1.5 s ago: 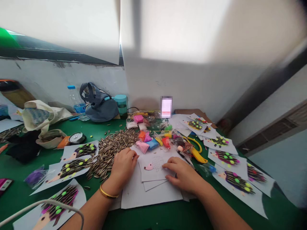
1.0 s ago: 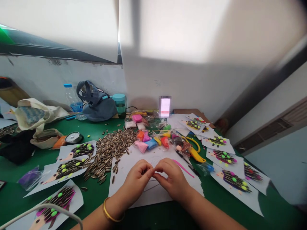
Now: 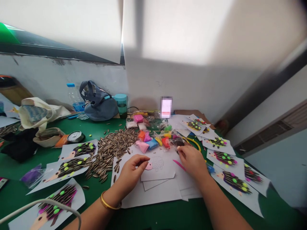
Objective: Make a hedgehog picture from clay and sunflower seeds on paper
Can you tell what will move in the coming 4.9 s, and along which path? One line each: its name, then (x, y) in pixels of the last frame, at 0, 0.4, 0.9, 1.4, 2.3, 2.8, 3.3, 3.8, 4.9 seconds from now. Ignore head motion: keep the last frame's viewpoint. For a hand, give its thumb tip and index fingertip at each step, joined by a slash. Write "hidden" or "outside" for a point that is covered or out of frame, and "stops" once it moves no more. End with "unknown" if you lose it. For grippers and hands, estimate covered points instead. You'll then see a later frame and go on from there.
bag of light pink clay: (142, 146) (142, 146) (142, 146) (141, 145) (136, 154) (137, 152) (142, 146) (139, 145) (139, 145)
left hand: (147, 162)/(149, 160) (147, 163)/(150, 161) (142, 159)/(146, 157) (141, 155)/(138, 148) (141, 155)/(141, 149) (142, 154)/(142, 151) (130, 148)/(129, 141) (143, 156)/(143, 151) (149, 187)/(153, 156)
right hand: (181, 151)/(179, 153) (182, 146)/(181, 149) (145, 139)/(145, 141) (138, 134)/(137, 136) (140, 151)/(136, 150) (141, 151)/(138, 150) (145, 141)/(144, 143) (156, 159)/(151, 156) (169, 164)/(166, 164)

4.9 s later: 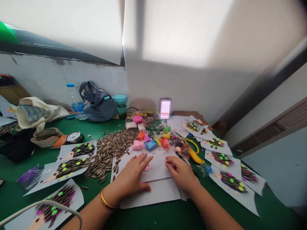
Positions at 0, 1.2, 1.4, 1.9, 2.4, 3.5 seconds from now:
left hand: (148, 188)/(153, 157) (155, 171)/(156, 174) (155, 171)/(155, 176) (157, 172)/(155, 180) (156, 174)/(154, 179) (153, 172)/(157, 172)
right hand: (169, 165)/(165, 165) (157, 173)/(155, 173) (157, 175)/(154, 173) (158, 175)/(155, 176) (158, 175)/(156, 176) (161, 172)/(157, 172)

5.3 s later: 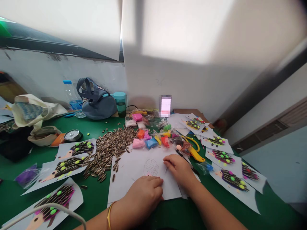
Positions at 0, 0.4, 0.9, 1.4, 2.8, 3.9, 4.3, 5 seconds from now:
right hand: (166, 161)/(163, 161) (164, 163)/(160, 163) (165, 163)/(160, 163) (164, 161)/(162, 162) (170, 165)/(160, 159) (171, 166)/(160, 158) (167, 166)/(162, 160) (165, 164)/(159, 159)

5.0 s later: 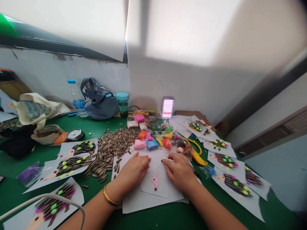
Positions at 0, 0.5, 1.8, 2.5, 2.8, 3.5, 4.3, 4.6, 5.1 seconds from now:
small brown clay piece: (162, 161) (159, 159) hidden hidden hidden hidden hidden (163, 165) (159, 167)
right hand: (166, 166)/(161, 160) (166, 166)/(160, 160) (166, 168)/(160, 163) (168, 168)/(160, 158) (168, 169)/(160, 161) (168, 168)/(161, 161) (169, 166)/(161, 161) (166, 164)/(164, 165) (162, 166)/(160, 167)

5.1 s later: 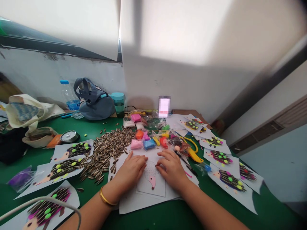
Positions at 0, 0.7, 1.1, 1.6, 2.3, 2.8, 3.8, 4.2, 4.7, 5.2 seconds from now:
right hand: (159, 166)/(157, 166) (162, 169)/(155, 167) (162, 170)/(155, 167) (161, 171)/(154, 168) (162, 170)/(155, 166) (164, 169)/(157, 166) (166, 169)/(157, 166) (164, 171)/(156, 166) (163, 170)/(156, 165) (162, 168)/(155, 160)

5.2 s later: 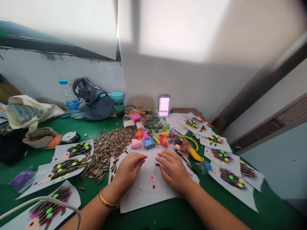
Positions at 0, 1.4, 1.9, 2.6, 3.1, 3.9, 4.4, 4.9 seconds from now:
small brown clay piece: hidden hidden hidden (159, 158) (160, 160) (159, 161) (160, 161) (158, 169)
left hand: (144, 160)/(147, 157) (146, 166)/(149, 160) stops
right hand: (162, 167)/(156, 159) (163, 158)/(160, 158) (169, 162)/(161, 156) (169, 164)/(159, 158) (169, 164)/(159, 160) (165, 162)/(159, 160) (162, 161)/(161, 162) (162, 169)/(159, 170)

